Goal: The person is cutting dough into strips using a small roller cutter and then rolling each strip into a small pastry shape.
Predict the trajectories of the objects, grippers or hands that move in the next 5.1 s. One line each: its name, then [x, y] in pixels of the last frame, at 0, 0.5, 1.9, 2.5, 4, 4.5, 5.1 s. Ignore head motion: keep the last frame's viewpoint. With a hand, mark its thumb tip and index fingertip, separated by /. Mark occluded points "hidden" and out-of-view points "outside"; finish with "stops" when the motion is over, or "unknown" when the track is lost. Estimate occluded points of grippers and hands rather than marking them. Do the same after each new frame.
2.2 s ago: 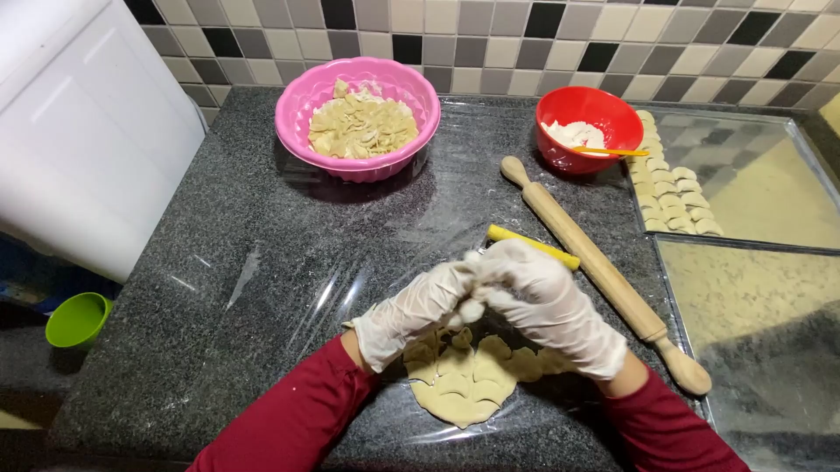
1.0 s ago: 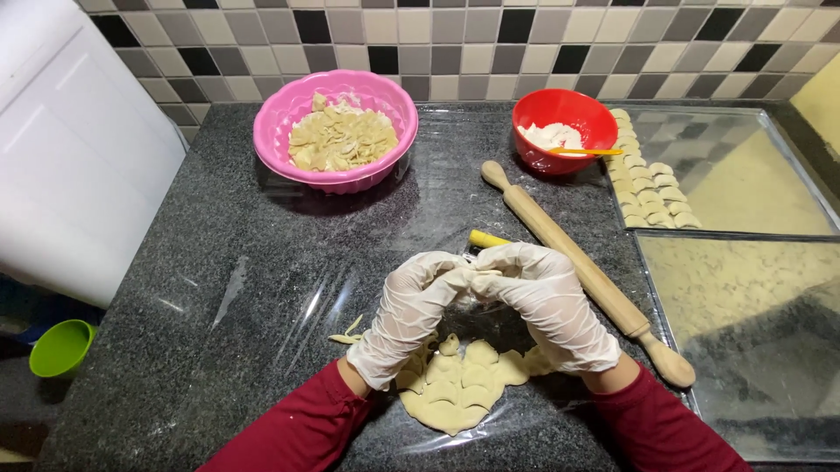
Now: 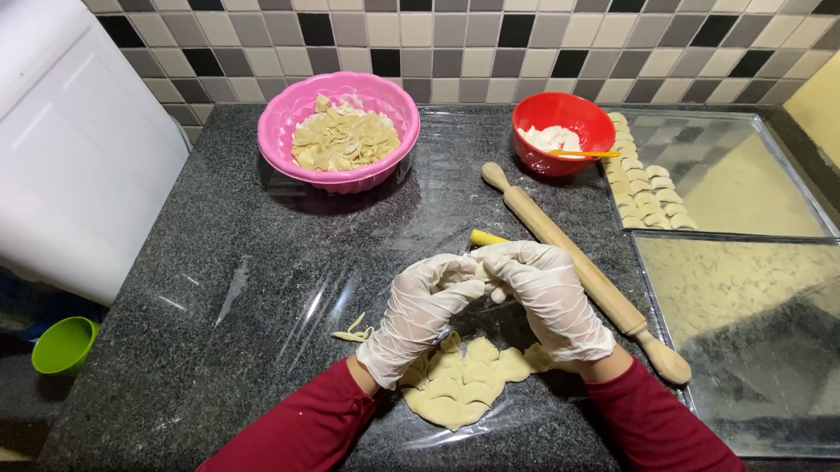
small crescent dough piece: [482, 270] [474, 265] [651, 155] [667, 154] [647, 167] stops
left hand: [498, 285]/[489, 265] [479, 269]/[476, 264] [464, 272]/[469, 238] [457, 256]/[460, 233] [401, 363]/[405, 341] [407, 365]/[397, 359] [406, 368]/[395, 360]
right hand: [481, 259]/[476, 254] [471, 270]/[469, 259] [648, 162]/[652, 156] [673, 153]/[658, 143] [416, 355]/[411, 342] [423, 356]/[415, 343] [423, 364]/[422, 356]

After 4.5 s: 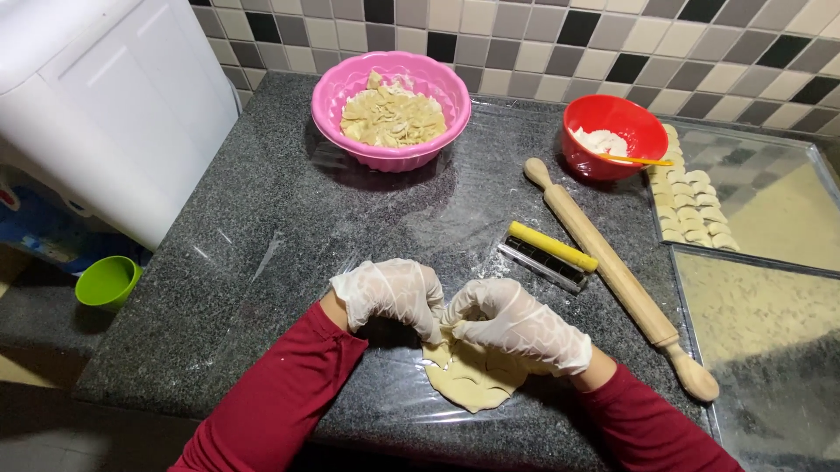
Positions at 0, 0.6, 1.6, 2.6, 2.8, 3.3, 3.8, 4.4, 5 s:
torn piece of flat dough: [444, 326] [450, 325] [446, 323] [447, 321] [449, 321] [456, 320] [475, 290] [488, 266] [489, 265]
left hand: [437, 340]/[428, 333] [437, 342]/[427, 334] [437, 313]/[446, 312] [449, 333]/[460, 320] [448, 338]/[450, 321] [454, 341]/[446, 326] [453, 336]/[447, 324] [485, 284]/[483, 273] [491, 264]/[488, 259]
right hand: [453, 335]/[446, 322] [453, 341]/[452, 334] [449, 344]/[442, 325] [447, 327]/[443, 320] [449, 334]/[440, 327] [451, 340]/[441, 326] [455, 306]/[454, 294] [476, 272]/[487, 259] [491, 246]/[486, 245]

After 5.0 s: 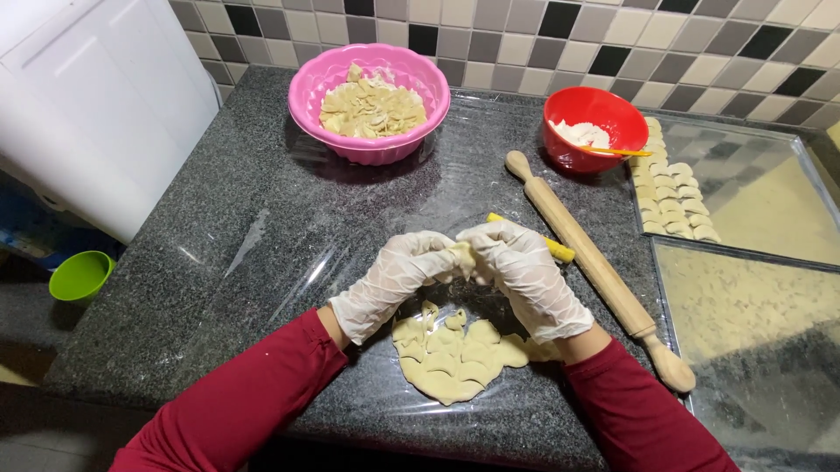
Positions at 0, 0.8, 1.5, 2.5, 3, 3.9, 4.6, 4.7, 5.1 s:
left hand: [466, 255]/[464, 250] [458, 246]/[461, 243] [462, 259]/[461, 250] [462, 264]/[462, 251] [448, 249]/[457, 251] [463, 259]/[459, 255] [452, 253]/[461, 252] [449, 249]/[459, 250] [446, 243]/[454, 245]
right hand: [464, 236]/[460, 235] [465, 238]/[459, 236] [470, 237]/[460, 236] [464, 241]/[461, 238] [458, 241]/[457, 246] [461, 243]/[462, 253] [467, 237]/[461, 254] [463, 236]/[460, 252] [450, 247]/[456, 252]

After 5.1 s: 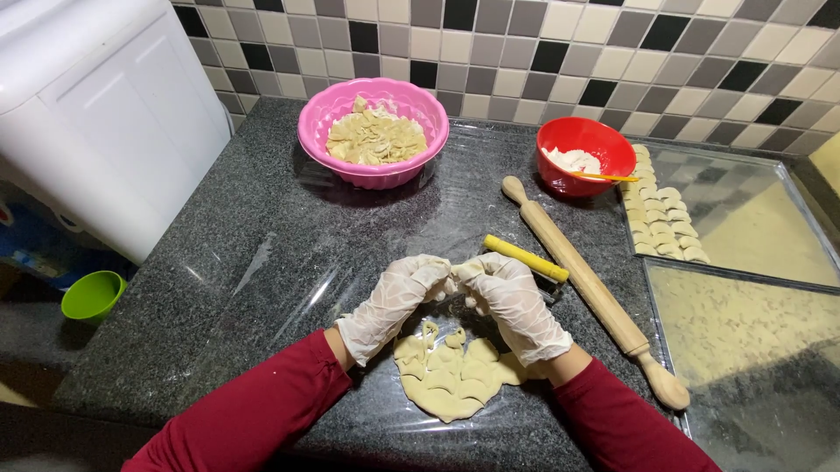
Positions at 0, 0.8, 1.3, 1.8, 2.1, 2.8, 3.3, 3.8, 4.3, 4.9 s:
yellow-handled metal dough cutter: [529, 262] [529, 262] [529, 262] [529, 262] [529, 262] [529, 262] [529, 262] [529, 262] [515, 263] [511, 265]
left hand: [445, 264]/[453, 266] [454, 271]/[457, 265] [452, 269]/[455, 270] [457, 279]/[454, 277] [454, 266]/[461, 273] [456, 270]/[464, 277] [461, 276]/[458, 256] [445, 260]/[457, 269] [444, 267]/[454, 273] [443, 279]/[456, 260]
right hand: [449, 268]/[455, 273] [459, 286]/[450, 262] [445, 272]/[449, 270] [449, 269]/[451, 272] [455, 270]/[456, 271] [446, 274]/[449, 275] [488, 243]/[481, 234] [546, 237]/[542, 224] [517, 260]/[517, 245] [508, 275]/[508, 253]

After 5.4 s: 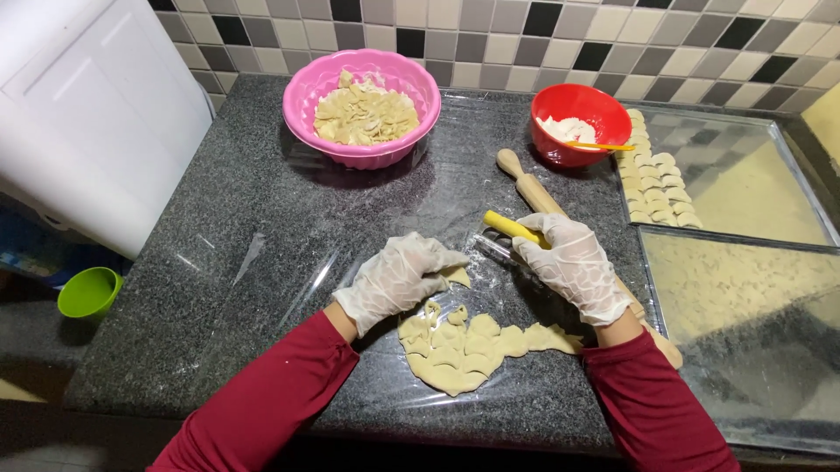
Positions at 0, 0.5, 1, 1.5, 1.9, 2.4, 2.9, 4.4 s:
yellow-handled metal dough cutter: [514, 239] [511, 236] [511, 238] [497, 268] [492, 273] [493, 273] [487, 277] [494, 280]
left hand: [449, 282]/[467, 257] [454, 283]/[457, 261] [455, 290]/[469, 264] [448, 262]/[460, 236] [455, 265]/[465, 239] [461, 271]/[473, 246] [457, 280]/[476, 248] [464, 283]/[448, 263]
right hand: [517, 244]/[516, 228] [514, 241]/[514, 221] [515, 245]/[517, 224] [493, 277]/[492, 262] [492, 276]/[492, 264] [490, 282]/[489, 267] [489, 280]/[489, 270] [481, 283]/[487, 277]

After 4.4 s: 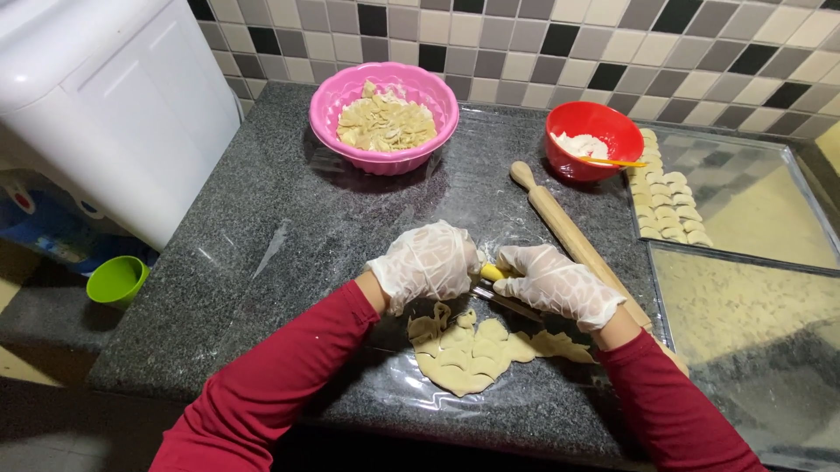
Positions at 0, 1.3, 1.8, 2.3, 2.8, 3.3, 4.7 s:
yellow-handled metal dough cutter: [503, 286] [517, 257] [522, 254] [525, 250] [530, 242] [512, 249] [501, 231]
torn piece of flat dough: hidden hidden [491, 224] [491, 225] [473, 218] [482, 223] [498, 253]
left hand: [473, 287]/[458, 268] [476, 197]/[488, 191] [498, 236]/[491, 216] [487, 227]/[482, 221] [473, 219]/[472, 216] [482, 221]/[481, 229] [414, 268]/[425, 261]
right hand: [489, 288]/[495, 283] [517, 237]/[514, 244] [514, 210]/[521, 170] [523, 232]/[527, 199] [526, 216]/[522, 200] [523, 233]/[520, 213] [505, 248]/[492, 246]

